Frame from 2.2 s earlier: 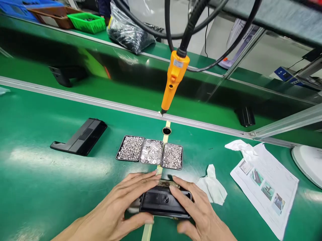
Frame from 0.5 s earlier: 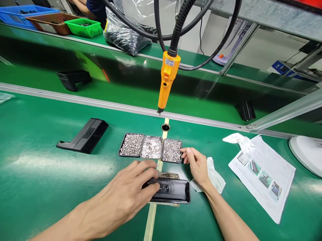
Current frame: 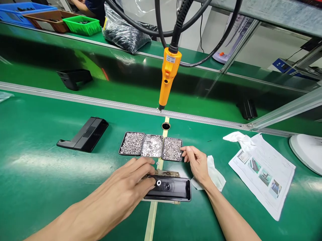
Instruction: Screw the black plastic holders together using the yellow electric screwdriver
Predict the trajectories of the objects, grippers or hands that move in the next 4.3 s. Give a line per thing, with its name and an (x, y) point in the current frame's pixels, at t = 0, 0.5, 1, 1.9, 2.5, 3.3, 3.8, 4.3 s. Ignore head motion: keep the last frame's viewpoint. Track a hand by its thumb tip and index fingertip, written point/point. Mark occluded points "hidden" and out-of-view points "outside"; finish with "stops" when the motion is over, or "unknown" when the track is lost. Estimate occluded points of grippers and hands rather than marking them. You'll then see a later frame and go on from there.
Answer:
yellow electric screwdriver: (168, 76) (168, 76) (168, 76) (168, 76) (168, 76) (175, 96) (177, 103) (173, 108)
small metal washer: (158, 183) (164, 185) (169, 187) stops
small silver screw: hidden hidden hidden hidden hidden (144, 141) (154, 153) (153, 152)
left hand: (145, 183)/(155, 188) (150, 202)/(161, 186) (157, 221)/(170, 188) (158, 222)/(170, 188) (136, 143)/(137, 146) (141, 141)/(145, 142) (152, 151)/(152, 155) (150, 150)/(153, 155)
right hand: (188, 147)/(180, 149) (187, 148)/(180, 149) (187, 148)/(180, 149) (188, 148)/(181, 150) (195, 129)/(190, 128) (162, 96)/(166, 92) (156, 104)/(158, 117) (150, 109)/(154, 120)

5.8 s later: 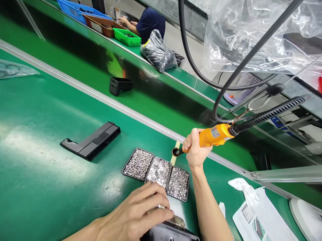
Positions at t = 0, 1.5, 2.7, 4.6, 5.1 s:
black plastic holder: (171, 235) (171, 239) outside hidden hidden
yellow electric screwdriver: (207, 138) (274, 179) hidden hidden hidden
left hand: outside/(176, 219) outside/(178, 223) outside/(172, 231) unknown
right hand: (194, 128)/(196, 134) (249, 164)/(243, 175) unknown

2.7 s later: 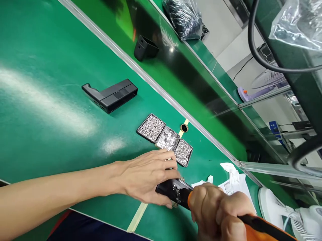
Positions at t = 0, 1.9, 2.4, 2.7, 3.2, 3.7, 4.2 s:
black plastic holder: (174, 191) hidden hidden hidden (194, 201) (199, 200) (204, 205)
white wiping cloth: (204, 182) hidden hidden hidden (232, 225) (244, 224) (226, 212)

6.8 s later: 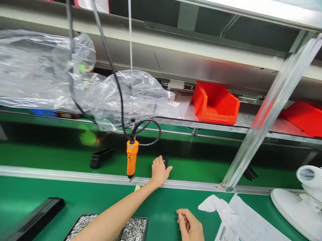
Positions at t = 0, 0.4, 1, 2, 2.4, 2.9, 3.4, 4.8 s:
black plastic holder: (101, 158) (101, 158) hidden (105, 194) (104, 195) (104, 195) (106, 196) outside
left hand: (170, 167)/(166, 158) (103, 164)/(109, 163) unknown

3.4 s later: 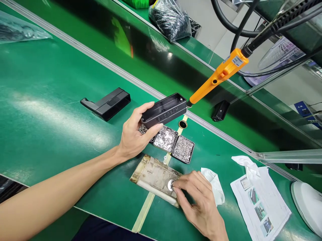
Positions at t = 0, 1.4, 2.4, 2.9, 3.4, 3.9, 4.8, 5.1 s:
black plastic holder: (164, 111) (222, 185) (171, 186) (173, 187) (174, 179) (191, 175) (203, 173) (189, 181)
round silver metal disc: (172, 185) (171, 182) (171, 182) (171, 182) (171, 182) (171, 182) (173, 178) hidden
left hand: (160, 124)/(153, 102) (199, 173)/(207, 143) (155, 190)/(172, 165) (160, 196)/(172, 165) (163, 191)/(172, 162) (160, 166)/(167, 159) (172, 178)/(179, 180) (153, 170)/(163, 161)
right hand: (178, 187)/(173, 187) (231, 218)/(216, 164) (179, 208)/(184, 181) (182, 207)/(184, 181) (176, 203)/(187, 175) (208, 193)/(207, 169) (218, 187)/(219, 168) (202, 199)/(204, 174)

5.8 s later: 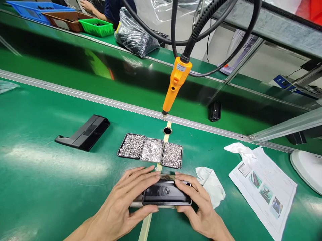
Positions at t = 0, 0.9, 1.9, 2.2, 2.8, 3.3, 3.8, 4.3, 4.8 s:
yellow electric screwdriver: (176, 84) (176, 84) (176, 84) (176, 84) (176, 84) (176, 84) (178, 99) (201, 105) (194, 114)
small silver screw: hidden hidden hidden hidden hidden hidden hidden (146, 147) (151, 161)
left hand: (155, 204)/(160, 178) (150, 145)/(150, 151) (158, 188)/(166, 192) (147, 202)/(161, 190) (142, 154)/(148, 154) (132, 146)/(134, 151) (135, 146)/(136, 151) (141, 148)/(145, 150) (153, 161)/(149, 164)
right hand: (180, 207)/(177, 182) (196, 201)/(186, 169) (196, 181)/(186, 166) (196, 180)/(186, 166) (198, 177)/(188, 165) (180, 122)/(185, 112) (166, 102)/(172, 95) (180, 105)/(181, 98) (170, 116)/(169, 114)

